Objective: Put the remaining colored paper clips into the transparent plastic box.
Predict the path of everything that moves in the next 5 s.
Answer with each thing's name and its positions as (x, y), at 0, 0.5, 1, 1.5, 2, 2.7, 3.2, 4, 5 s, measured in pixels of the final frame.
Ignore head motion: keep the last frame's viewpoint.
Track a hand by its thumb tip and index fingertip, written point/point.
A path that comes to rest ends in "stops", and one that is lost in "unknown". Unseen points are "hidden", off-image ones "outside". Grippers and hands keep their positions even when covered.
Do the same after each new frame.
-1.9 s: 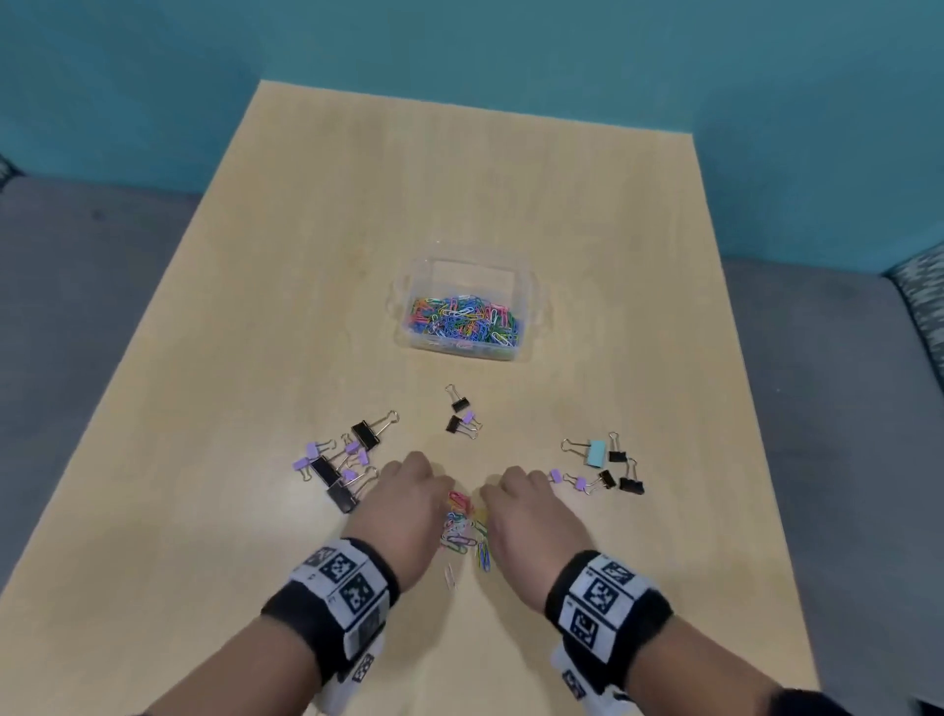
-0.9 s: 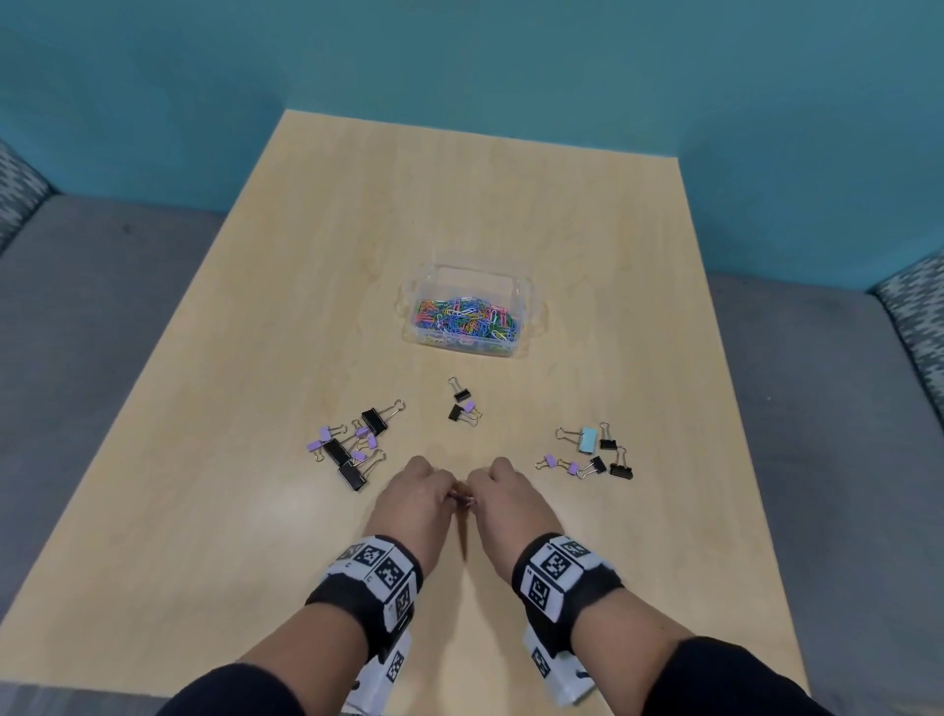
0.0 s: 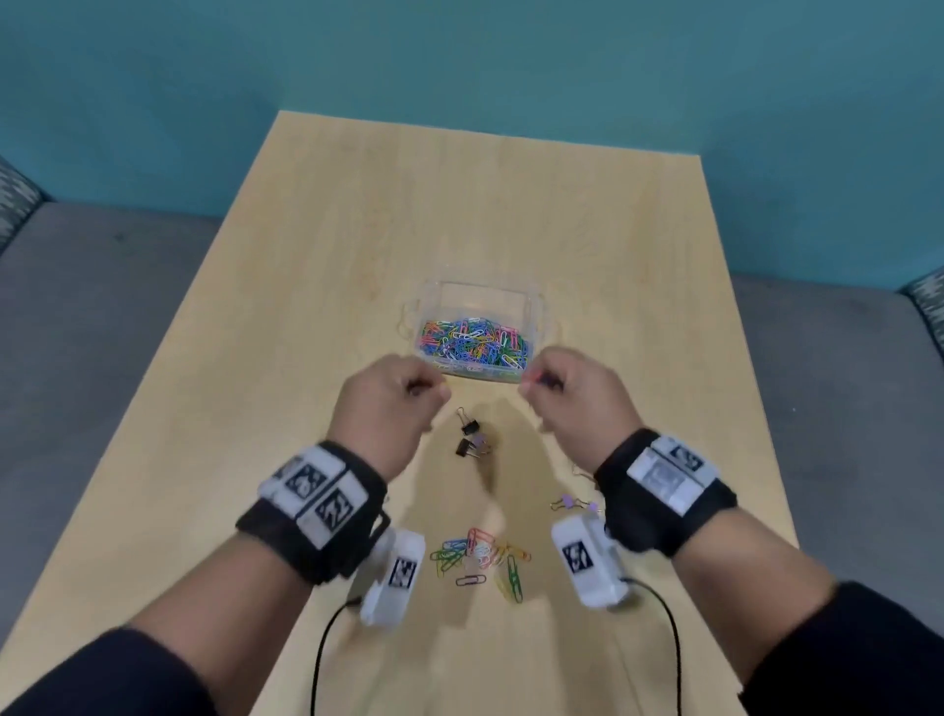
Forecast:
bunch of colored paper clips: (478, 555) (478, 555) (478, 555) (477, 545) (477, 553) (478, 554) (478, 554) (471, 575) (477, 539)
left hand: (445, 389)/(446, 393) (434, 441)/(445, 423) (443, 597)/(442, 548) (456, 559)/(465, 556) (450, 535)/(440, 544) (444, 341)/(452, 344) (445, 498)/(442, 477) (456, 587)/(458, 551) (429, 522)/(423, 531)
right hand: (529, 386)/(527, 394) (527, 449)/(513, 440) (538, 605)/(522, 565) (505, 558)/(489, 551) (539, 543)/(523, 547) (527, 346)/(520, 348) (537, 512)/(531, 499) (491, 594)/(486, 557) (525, 512)/(524, 522)

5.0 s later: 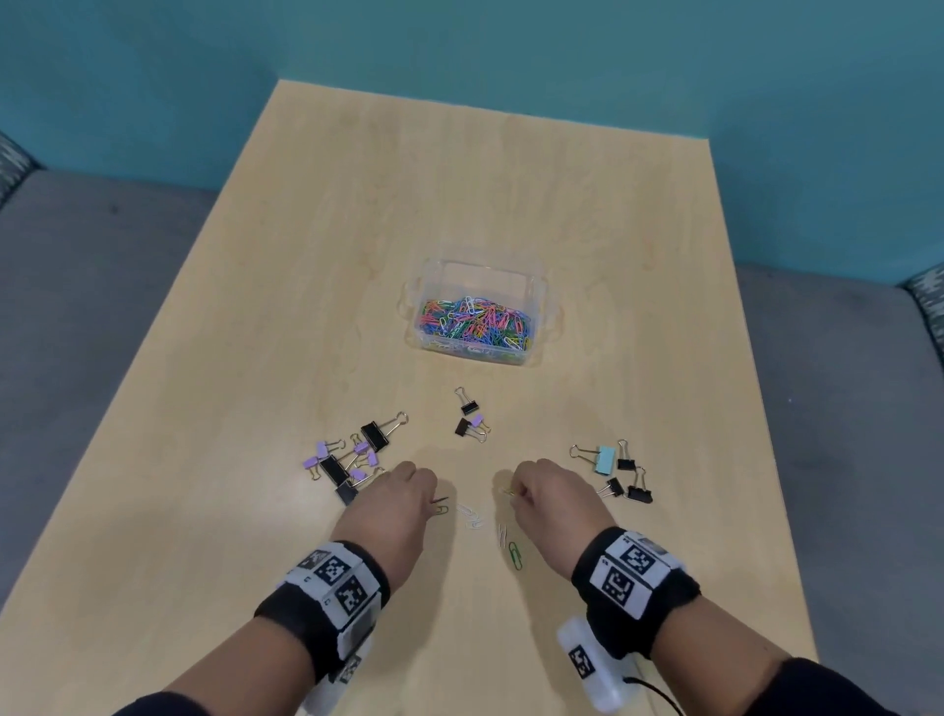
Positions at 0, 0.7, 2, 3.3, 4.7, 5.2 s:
bunch of colored paper clips: (475, 517) (477, 528) (482, 532) (497, 537) stops
left hand: (426, 500)/(420, 508) (443, 382)/(437, 367) (441, 521)/(441, 525) (447, 524)/(457, 520) (457, 524)/(458, 530) (458, 524)/(459, 530)
right hand: (523, 491)/(521, 501) (525, 386)/(522, 383) (521, 535)/(521, 535) (547, 540)/(524, 541) (555, 577)/(558, 567) (526, 553)/(507, 543)

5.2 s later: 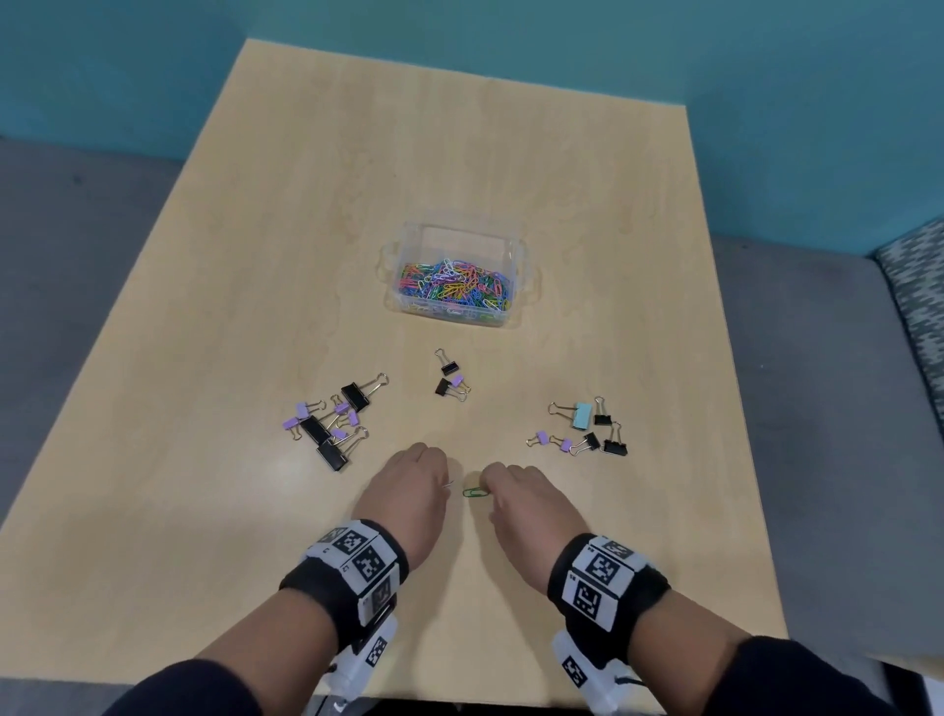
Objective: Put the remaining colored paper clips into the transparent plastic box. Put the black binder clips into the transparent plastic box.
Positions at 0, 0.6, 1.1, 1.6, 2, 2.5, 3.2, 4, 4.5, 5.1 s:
large black binder clip: (333, 455) (333, 455) (333, 455) (333, 455) (333, 455) (337, 472) (316, 482) hidden hidden hidden
small black binder clip: (615, 447) (615, 447) (615, 447) (615, 447) (615, 447) (610, 440) (642, 443) hidden hidden hidden
left hand: (439, 479)/(440, 483) (417, 284)/(415, 290) (289, 358)/(301, 344) (295, 432)/(306, 410) (338, 471)/(335, 459) (349, 481)/(335, 474) (342, 487)/(335, 474) (325, 449)/(298, 446) (339, 425)/(312, 425) (352, 436)/(319, 425)
right hand: (505, 504)/(487, 495) (499, 486)/(476, 484) (501, 273)/(492, 273) (623, 369)/(608, 360) (620, 457)/(619, 446) (623, 444)/(623, 447) (653, 435)/(644, 407) (598, 404)/(613, 409) (608, 413)/(608, 413) (566, 424)/(583, 402)

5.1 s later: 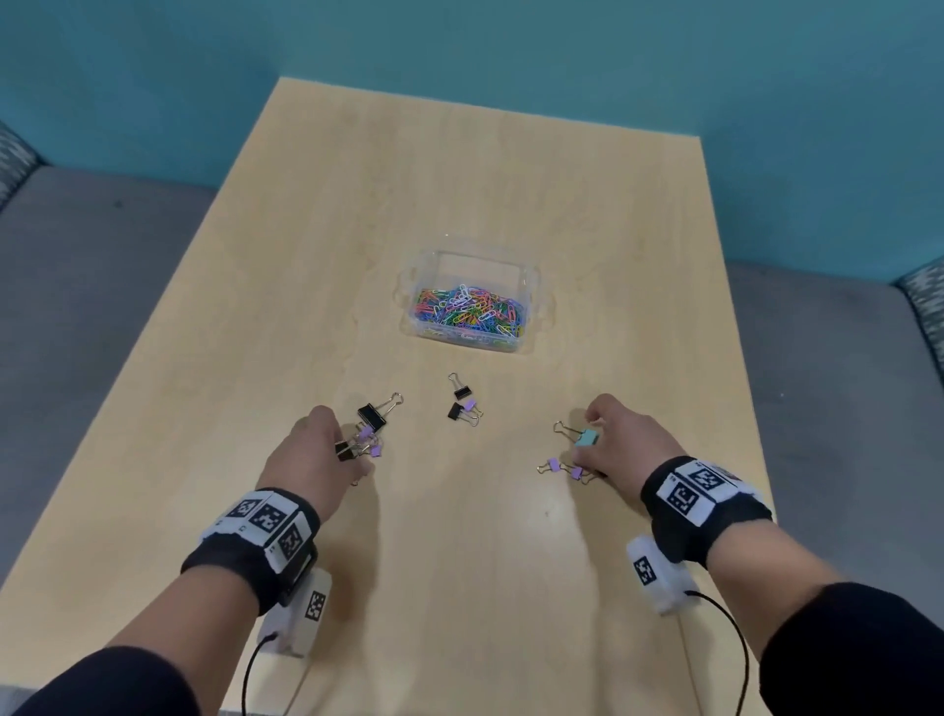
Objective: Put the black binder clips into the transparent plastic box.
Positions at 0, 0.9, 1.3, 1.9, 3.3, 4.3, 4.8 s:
large black binder clip: (345, 450) hidden hidden hidden hidden (435, 267) (435, 267)
light blue binder clip: (587, 438) (547, 281) (489, 257) (470, 262) stops
small black binder clip: (602, 469) (602, 469) (602, 469) (602, 469) hidden hidden (530, 447)
small purple binder clip: (575, 472) (575, 472) (575, 472) (575, 472) hidden hidden (521, 440)
small purple binder clip: (317, 436) (317, 436) (317, 436) (317, 436) (317, 436) (311, 458) hidden
left hand: (365, 458)/(333, 447) (287, 413)/(276, 422) (290, 399)/(268, 424) (330, 423)/(319, 420) (445, 254)/(443, 246) (333, 470)/(321, 449) (309, 475)/(325, 467)
right hand: (577, 452)/(595, 430) (540, 290)/(546, 286) (494, 258)/(487, 255) (567, 395)/(561, 382) (580, 475)/(570, 465) (559, 465)/(567, 458) (514, 435)/(502, 424)

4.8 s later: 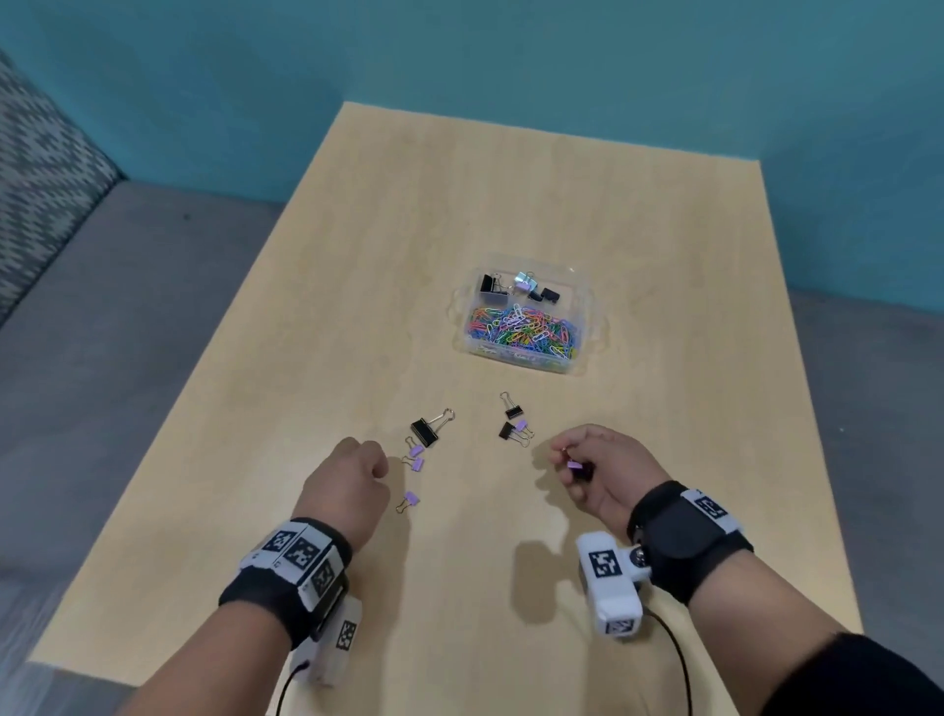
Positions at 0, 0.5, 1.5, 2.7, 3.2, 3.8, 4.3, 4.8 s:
small black binder clip: (513, 412) (513, 412) (513, 412) (513, 412) (513, 412) (512, 415) (535, 391) hidden
small purple binder clip: (416, 465) (416, 465) (416, 465) hidden hidden hidden (366, 463) hidden
left hand: (363, 487)/(380, 480) (357, 492)/(376, 479) (426, 472)/(400, 481) (417, 438)/(395, 441) (413, 454)/(402, 465) (390, 471)/(396, 465) (365, 456)/(380, 442) (448, 426)/(419, 414)
right hand: (568, 459)/(558, 447) (502, 421)/(520, 424) (530, 270)/(538, 261) (529, 414)/(533, 411) (544, 425)/(538, 419) (517, 400)/(535, 402) (527, 391)/(536, 404) (548, 279)/(541, 285)

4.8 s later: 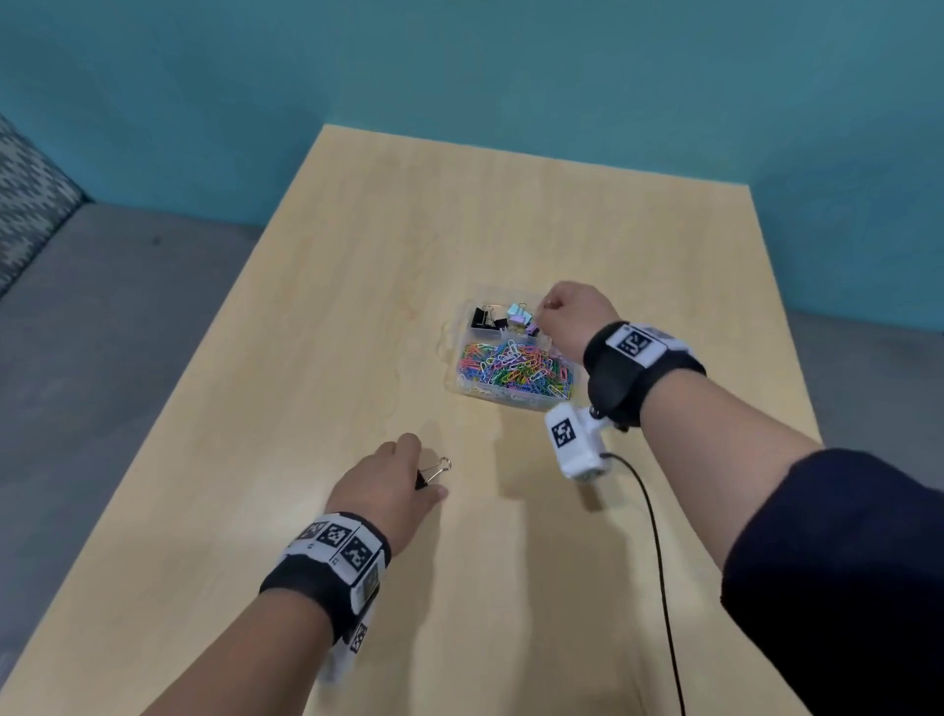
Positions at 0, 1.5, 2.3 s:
left hand: (441, 479)/(409, 468) (461, 393)/(460, 368) outside/(343, 584)
right hand: (545, 316)/(538, 322) (586, 358)/(577, 363) (712, 574)/(691, 559)

